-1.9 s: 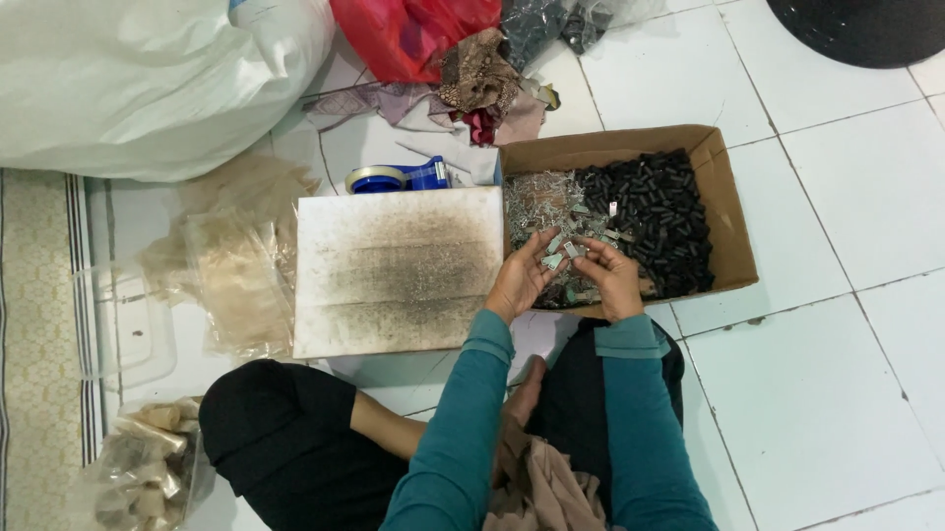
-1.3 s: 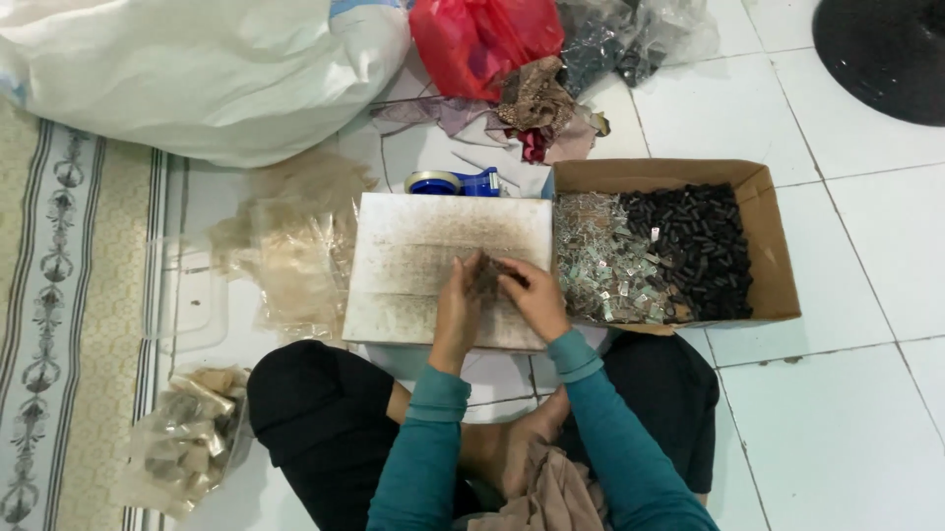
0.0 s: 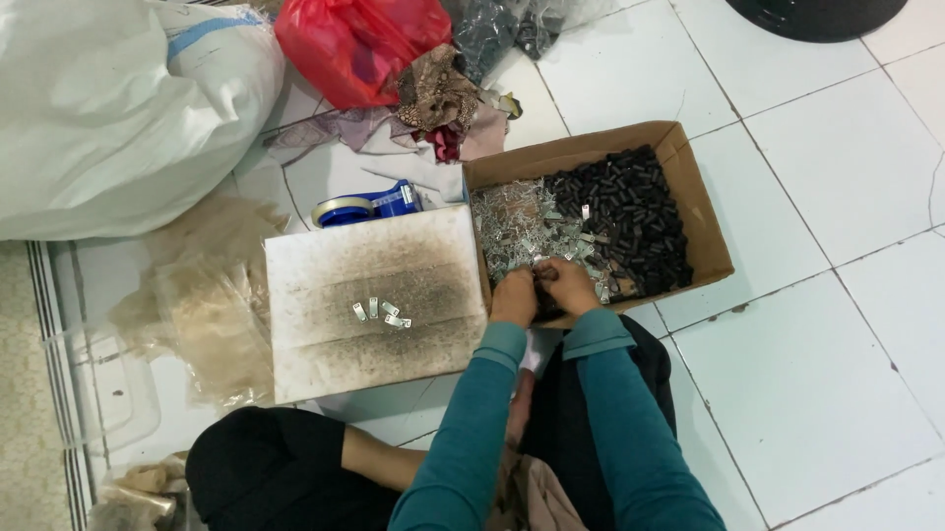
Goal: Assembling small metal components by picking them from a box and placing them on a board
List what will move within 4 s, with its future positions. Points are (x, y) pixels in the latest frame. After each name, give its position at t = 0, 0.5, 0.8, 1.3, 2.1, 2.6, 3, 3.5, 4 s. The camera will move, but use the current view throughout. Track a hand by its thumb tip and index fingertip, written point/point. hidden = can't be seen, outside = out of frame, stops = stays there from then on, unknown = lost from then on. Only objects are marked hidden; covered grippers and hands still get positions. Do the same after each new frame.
bunch of small metal plates: hidden (544, 265) (533, 266) (523, 263) (527, 262) (525, 264) (524, 264) (518, 265) (525, 264)
left hand: (522, 287)/(524, 278) (520, 262)/(529, 248) (522, 252)/(533, 244) (500, 234)/(521, 229) (492, 229)/(520, 225) (492, 228)/(519, 225) (491, 227)/(518, 226) (494, 230)/(524, 232) (481, 228)/(519, 225)
right hand: (545, 282)/(538, 269) (551, 273)/(555, 240) (549, 268)/(547, 238) (543, 277)/(545, 263) (553, 267)/(551, 254) (562, 256)/(559, 241) (564, 246)/(560, 242) (533, 263)/(527, 254) (543, 259)/(539, 249)

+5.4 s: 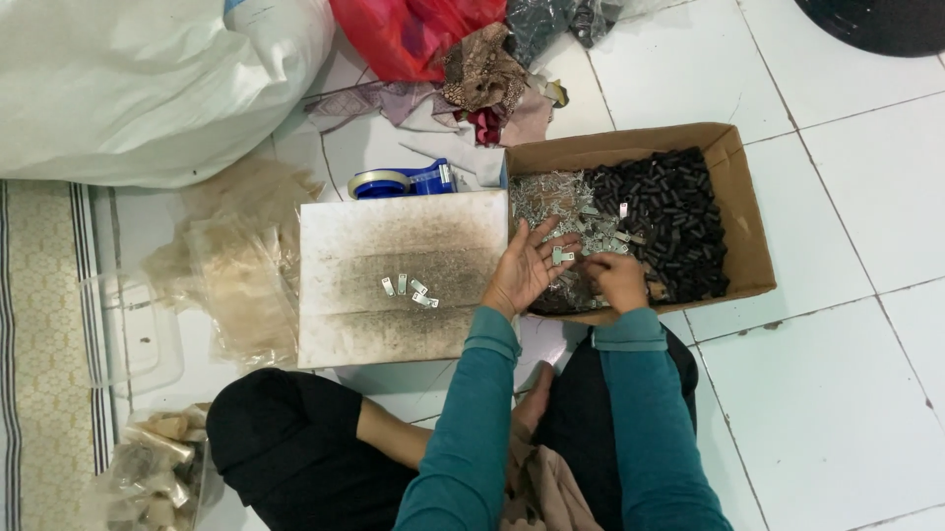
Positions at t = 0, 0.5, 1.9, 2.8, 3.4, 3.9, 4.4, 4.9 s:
bunch of small metal plates: (561, 257) (556, 262) (553, 253) (545, 254) (538, 259) (444, 270) (425, 270) (425, 270)
left hand: (519, 215)/(556, 214) (530, 220)/(569, 232) (505, 227)/(556, 228) (494, 237)/(540, 231) (484, 247)/(528, 237) (389, 257)/(421, 238) (526, 255)/(526, 233) (574, 281)/(561, 255)
right hand: (587, 269)/(585, 262) (572, 249)/(566, 240) (591, 246)/(589, 241) (582, 247)/(581, 246) (582, 240)/(586, 234) (457, 271)/(453, 257) (601, 240)/(597, 228) (621, 239)/(621, 226)

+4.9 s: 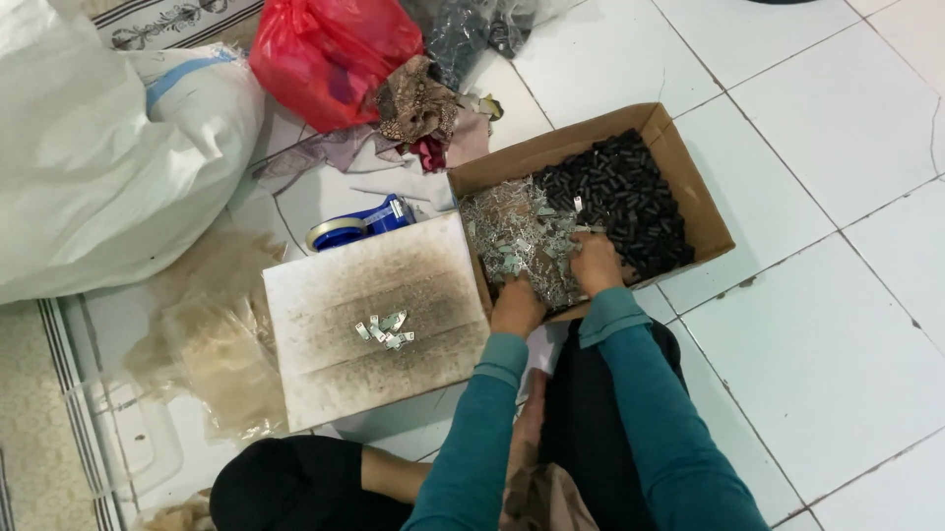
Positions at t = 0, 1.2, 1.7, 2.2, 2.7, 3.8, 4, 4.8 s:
left hand: (538, 304)/(521, 280) (524, 287)/(527, 279) (526, 287)/(527, 279) (486, 277)/(477, 245) (487, 273)/(477, 245) (500, 264)/(501, 248) (507, 265)/(514, 250) (527, 267)/(528, 258)
right hand: (575, 252)/(573, 239) (551, 226)/(541, 209) (542, 261)/(548, 237) (527, 265)/(524, 245) (529, 308)/(517, 284) (541, 286)/(538, 274) (542, 275)/(539, 263) (539, 269)/(530, 251)

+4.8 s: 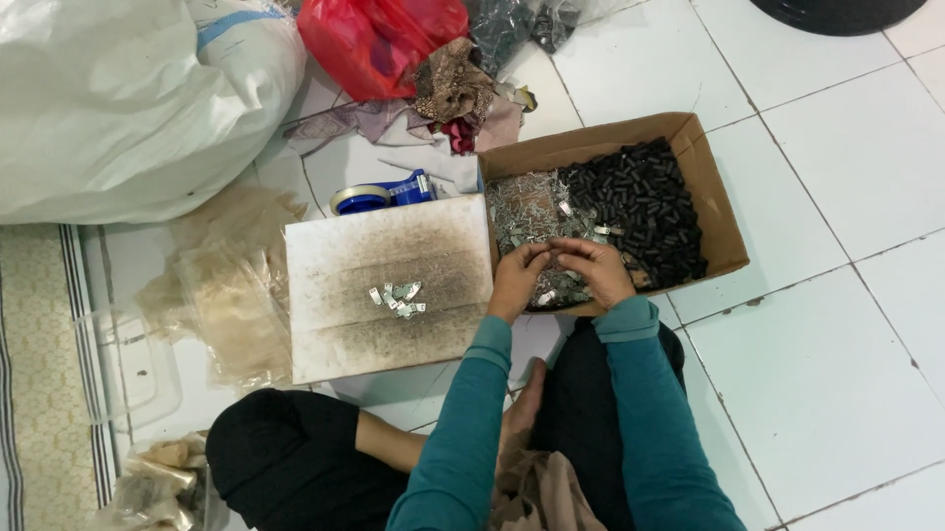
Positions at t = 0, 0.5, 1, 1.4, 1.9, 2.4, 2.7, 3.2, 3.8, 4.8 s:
bunch of small metal plates: (549, 251) (529, 255) (528, 255) (540, 249) (544, 258) (541, 254) (539, 257) (549, 258) (440, 273) (401, 300)
left hand: (549, 255)/(551, 247) (537, 257)/(541, 249) (539, 252)/(534, 247) (530, 255)/(539, 238) (535, 244)/(548, 244) (541, 254)/(546, 237) (531, 242)/(542, 238) (530, 237)/(542, 234) (409, 268)/(420, 253) (540, 289)/(529, 268)
right hand: (560, 258)/(554, 240) (568, 266)/(564, 251) (560, 265)/(560, 259) (571, 260)/(568, 243) (561, 256)/(559, 234) (567, 279)/(568, 264) (561, 269)/(560, 265) (567, 256)/(568, 235) (453, 276)/(447, 261) (569, 287)/(552, 260)

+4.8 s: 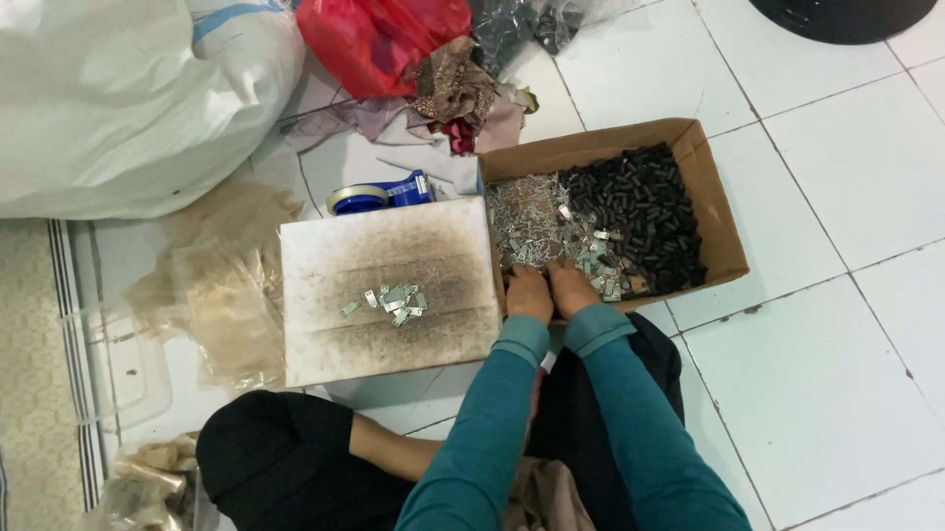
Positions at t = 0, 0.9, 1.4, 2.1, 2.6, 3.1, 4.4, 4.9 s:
bunch of small metal plates: hidden (549, 271) (555, 263) (549, 262) (544, 259) (549, 265) (536, 254) (527, 263)
left hand: (535, 293)/(524, 272) (537, 272)/(546, 261) (543, 262)/(547, 248) (536, 251)/(547, 240) (531, 234)/(542, 233) (527, 234)/(548, 245) (495, 228)/(531, 225) (511, 233)/(532, 228)
right hand: (564, 291)/(547, 264) (555, 275)/(553, 260) (565, 261)/(561, 251) (562, 263)/(566, 236) (568, 254)/(558, 239) (557, 255)/(557, 238) (566, 260)/(570, 241) (528, 252)/(528, 236)

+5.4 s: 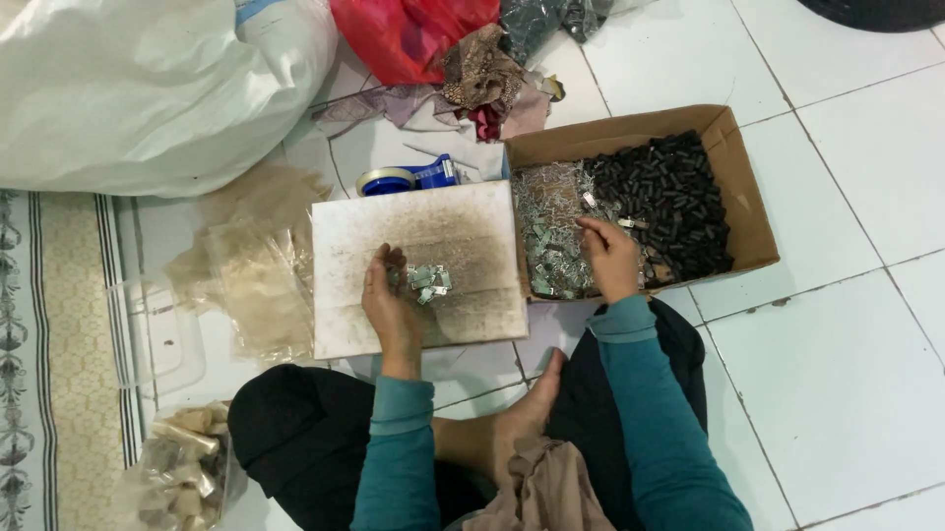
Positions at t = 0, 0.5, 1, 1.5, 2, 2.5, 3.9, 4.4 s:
bunch of small metal plates: (396, 276) (410, 302) hidden hidden hidden hidden hidden hidden
bunch of small metal plates: hidden hidden hidden (590, 251) (586, 252) (584, 239) (575, 241) (541, 256)
left hand: (381, 261)/(390, 242) (567, 250)/(574, 234) (569, 282)/(566, 253) (579, 252)/(582, 238) (558, 218)/(581, 222) (559, 217)/(576, 216) (553, 219)/(575, 220) (520, 241)/(535, 231)
right hand: (589, 232)/(578, 221) (632, 245)/(628, 236) (610, 261)/(614, 242) (610, 250)/(608, 241) (595, 251)/(587, 235) (596, 246)/(594, 224) (586, 249)/(590, 223) (552, 250)/(544, 235)

